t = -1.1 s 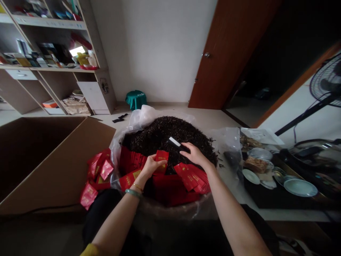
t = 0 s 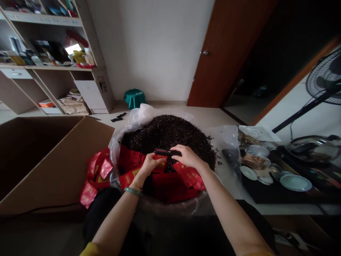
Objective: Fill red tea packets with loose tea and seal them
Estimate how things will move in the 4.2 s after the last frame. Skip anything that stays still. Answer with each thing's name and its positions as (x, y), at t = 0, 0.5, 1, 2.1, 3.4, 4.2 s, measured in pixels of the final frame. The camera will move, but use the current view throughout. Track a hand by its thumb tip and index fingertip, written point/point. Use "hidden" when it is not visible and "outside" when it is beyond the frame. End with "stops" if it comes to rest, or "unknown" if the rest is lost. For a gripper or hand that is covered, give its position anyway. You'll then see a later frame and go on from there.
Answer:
black handheld heat sealer: (168, 152) (168, 152) (173, 145) (173, 152) hidden hidden
red tea packet with gold label: (160, 163) (160, 163) (157, 161) (122, 156) (104, 180) (104, 180)
left hand: (167, 159)/(165, 157) (167, 160)/(165, 158) (161, 152)/(160, 150) (125, 143)/(134, 138) (168, 157)/(170, 156) (169, 158)/(170, 159)
right hand: (172, 157)/(168, 151) (172, 156)/(168, 150) (174, 152)/(173, 145) (176, 157)/(175, 157) (171, 151)/(167, 146) (172, 150)/(171, 147)

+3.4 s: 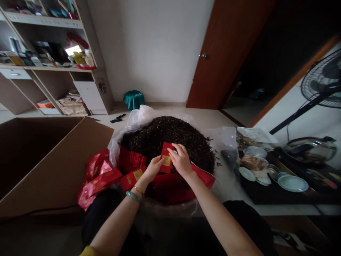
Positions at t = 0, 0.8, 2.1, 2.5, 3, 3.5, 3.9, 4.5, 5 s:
red tea packet with gold label: (167, 158) (168, 160) (167, 164) (167, 162) (164, 162) (159, 156) stops
left hand: (168, 158)/(170, 157) (169, 159)/(169, 160) (164, 159)/(168, 155) (164, 166)/(168, 154) (164, 166)/(165, 157) (161, 160)/(159, 152) stops
right hand: (171, 152)/(167, 147) (172, 151)/(171, 148) (165, 161)/(164, 165) (167, 155)/(161, 159) (173, 148)/(164, 161) (174, 178)/(160, 163) (170, 178)/(160, 168) (168, 154)/(166, 149) (165, 154)/(160, 148)

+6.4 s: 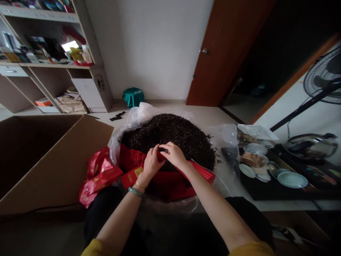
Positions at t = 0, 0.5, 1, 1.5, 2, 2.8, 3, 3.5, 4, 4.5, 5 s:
left hand: (163, 159)/(159, 144) (166, 161)/(161, 148) (163, 160)/(159, 149) (165, 162)/(161, 151) (162, 159)/(159, 149) (163, 161)/(162, 152) (164, 161)/(163, 152) (164, 160)/(160, 151) (164, 160)/(160, 151) (163, 158)/(158, 150) (163, 159)/(157, 145)
right hand: (161, 152)/(158, 147) (166, 152)/(163, 152) (166, 153)/(164, 153) (163, 158)/(164, 159) (161, 152)/(162, 160) (161, 158)/(162, 159) (160, 159)/(163, 159) (166, 172)/(163, 162) (171, 156)/(168, 152) (171, 154)/(168, 153) (169, 149)/(167, 148)

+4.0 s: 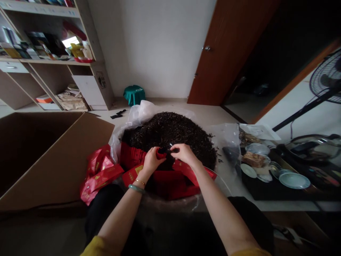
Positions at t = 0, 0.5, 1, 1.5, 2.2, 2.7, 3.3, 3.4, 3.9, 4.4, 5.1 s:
left hand: (164, 158)/(161, 149) (164, 156)/(159, 148) (164, 157)/(158, 144) (161, 158)/(151, 141) (164, 151)/(162, 153) (163, 150)/(163, 151) (171, 161)/(167, 153) (171, 163)/(168, 152) (171, 165)/(169, 154) (171, 165)/(169, 154) (171, 167)/(168, 155)
right hand: (172, 154)/(169, 151) (172, 152)/(169, 152) (170, 147)/(168, 147) (161, 158)/(159, 149) (167, 152)/(166, 152) (165, 150)/(165, 149) (169, 143)/(165, 146) (170, 145)/(166, 149) (170, 149)/(166, 150) (170, 148)/(166, 149) (172, 152)/(167, 151)

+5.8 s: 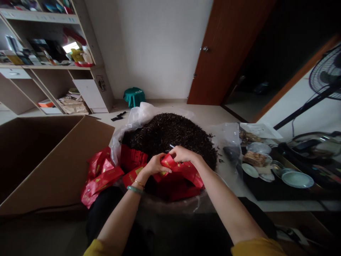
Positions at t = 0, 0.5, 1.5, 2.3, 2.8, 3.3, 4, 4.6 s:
red tea packet with gold label: (167, 163) (166, 159) (164, 158) (164, 161) (162, 158) (159, 157) (161, 157) (163, 161)
left hand: (172, 173)/(169, 158) (170, 167)/(166, 156) (168, 164)/(163, 158) (163, 153)/(160, 154) (166, 156)/(165, 152) (167, 155)/(165, 154) (169, 158)/(166, 156) (172, 162)/(170, 160)
right hand: (177, 161)/(171, 163) (173, 151)/(172, 148) (166, 158)/(168, 161) (167, 155)/(167, 154) (165, 151)/(165, 152) (177, 156)/(177, 148) (178, 151)/(179, 144) (170, 157)/(168, 153)

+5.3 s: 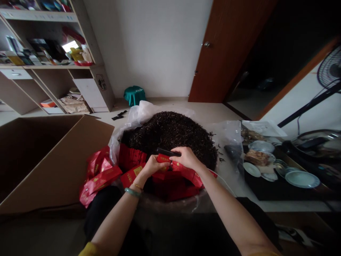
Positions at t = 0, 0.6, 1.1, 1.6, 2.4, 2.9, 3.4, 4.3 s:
black handheld heat sealer: (169, 152) (168, 153) (173, 145) (174, 146) (170, 151) (179, 146) (177, 154) (175, 150)
red tea packet with gold label: (163, 162) (162, 163) (163, 164) (163, 169) (162, 169) (158, 160) (140, 160) (102, 160)
red tea packet with gold label: hidden hidden hidden hidden hidden (178, 166) (178, 166) (169, 159)
left hand: (171, 164)/(169, 162) (171, 164)/(168, 163) (171, 160)/(170, 159) (162, 150)/(167, 155) (169, 163)/(168, 160) (161, 152)/(158, 150) unknown
right hand: (170, 158)/(169, 152) (170, 159)/(169, 154) (168, 155)/(170, 148) (169, 155)/(171, 152) (169, 154)/(169, 154) (176, 148)/(179, 147) (179, 165)/(181, 162) (177, 155)/(172, 152)

